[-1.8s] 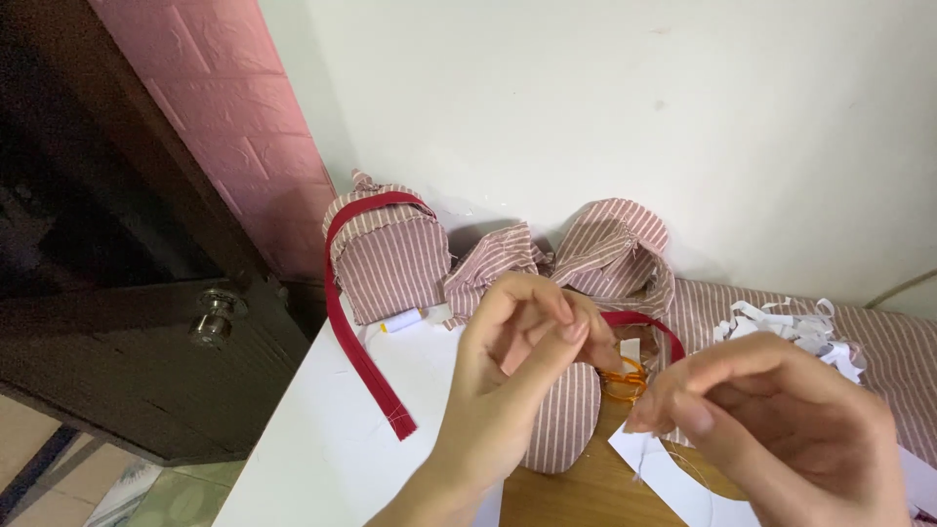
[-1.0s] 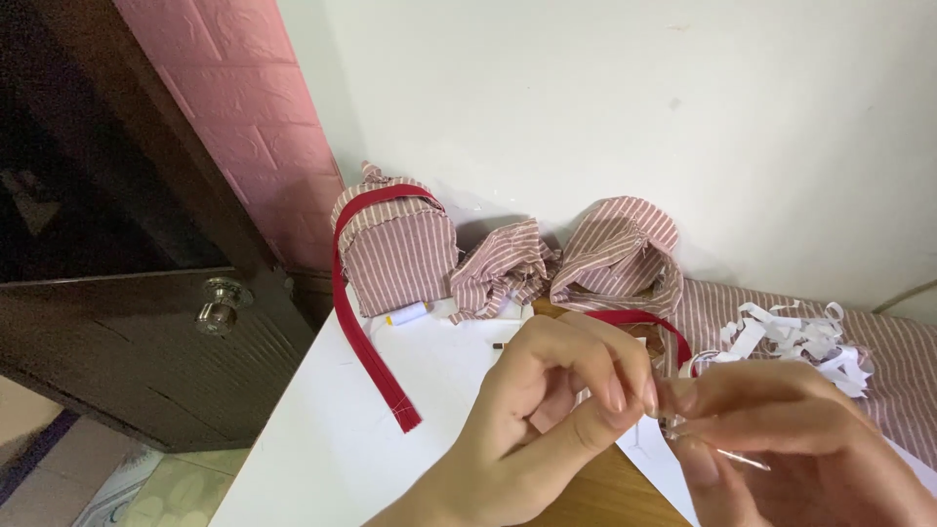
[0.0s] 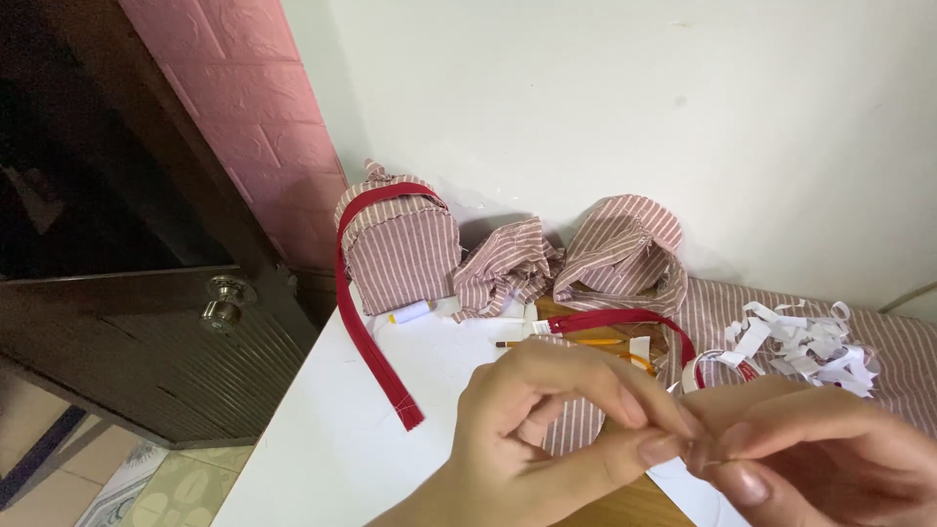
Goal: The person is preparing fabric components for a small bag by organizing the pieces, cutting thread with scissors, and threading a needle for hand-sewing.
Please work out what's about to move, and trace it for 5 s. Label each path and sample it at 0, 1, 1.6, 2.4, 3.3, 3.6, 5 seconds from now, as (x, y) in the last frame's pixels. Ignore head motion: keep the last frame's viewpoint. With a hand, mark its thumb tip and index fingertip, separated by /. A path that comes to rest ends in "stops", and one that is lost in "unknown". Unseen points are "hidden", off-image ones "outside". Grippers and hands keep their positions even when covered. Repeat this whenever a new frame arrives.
silver sewing needle: (719, 463) (703, 484) (710, 487) (719, 490) (719, 479) stops
white sewing thread: (697, 457) (695, 488) hidden hidden (672, 526) stops
left hand: (670, 449)/(631, 407) (691, 497)/(700, 446) (689, 495)/(694, 476) (678, 475)/(669, 453) (678, 466)/(671, 448) (676, 464)/(670, 444) (680, 463)/(673, 441)
right hand: (727, 473)/(729, 450) (721, 493)/(710, 461) (731, 526)/(712, 498) outside/(696, 487) (730, 517)/(693, 461) (728, 509)/(711, 460) (728, 497)/(697, 458)

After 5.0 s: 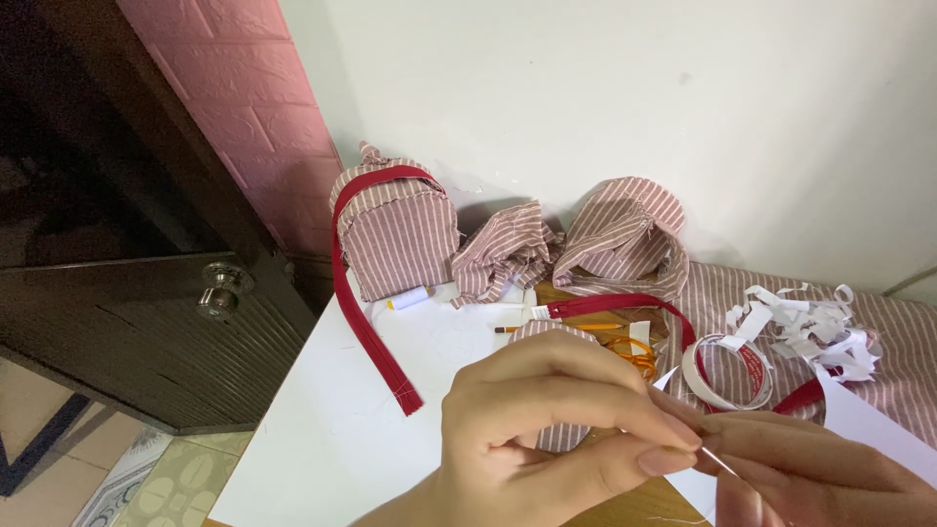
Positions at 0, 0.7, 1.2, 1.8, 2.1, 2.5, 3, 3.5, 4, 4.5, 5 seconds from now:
silver sewing needle: (722, 464) (716, 454) (715, 451) (713, 451) (713, 450) (713, 451) (709, 451) (699, 449) stops
white sewing thread: (674, 517) (677, 516) (678, 516) (673, 513) (673, 512) (666, 490) (659, 482) (652, 475) stops
left hand: (684, 452)/(678, 429) (677, 443)/(673, 421) (677, 443)/(675, 417) (680, 443)/(676, 418) (681, 442)/(677, 417) (677, 443)/(675, 421) (675, 450)/(677, 426) (660, 447)/(666, 429) (657, 438)/(663, 416) (655, 436)/(620, 418) (659, 417)/(657, 405)
right hand: (731, 484)/(700, 445) (719, 499)/(700, 434) (723, 480)/(705, 440) (724, 477)/(714, 438) (715, 483)/(700, 438) (714, 474)/(694, 444) (715, 475)/(698, 451) (717, 477)/(682, 450) (700, 507)/(684, 443) (716, 476)/(673, 434) (704, 489)/(691, 446)

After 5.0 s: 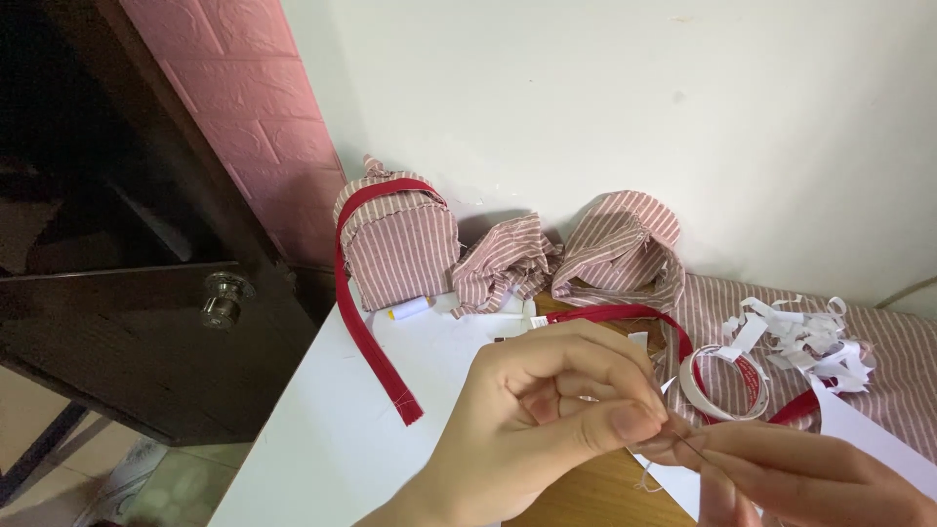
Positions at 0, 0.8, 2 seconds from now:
left hand: (653, 421)/(651, 409) (668, 443)/(670, 398) (637, 340)/(654, 324)
right hand: (699, 494)/(687, 452) (703, 463)/(681, 439) (652, 360)/(637, 341)

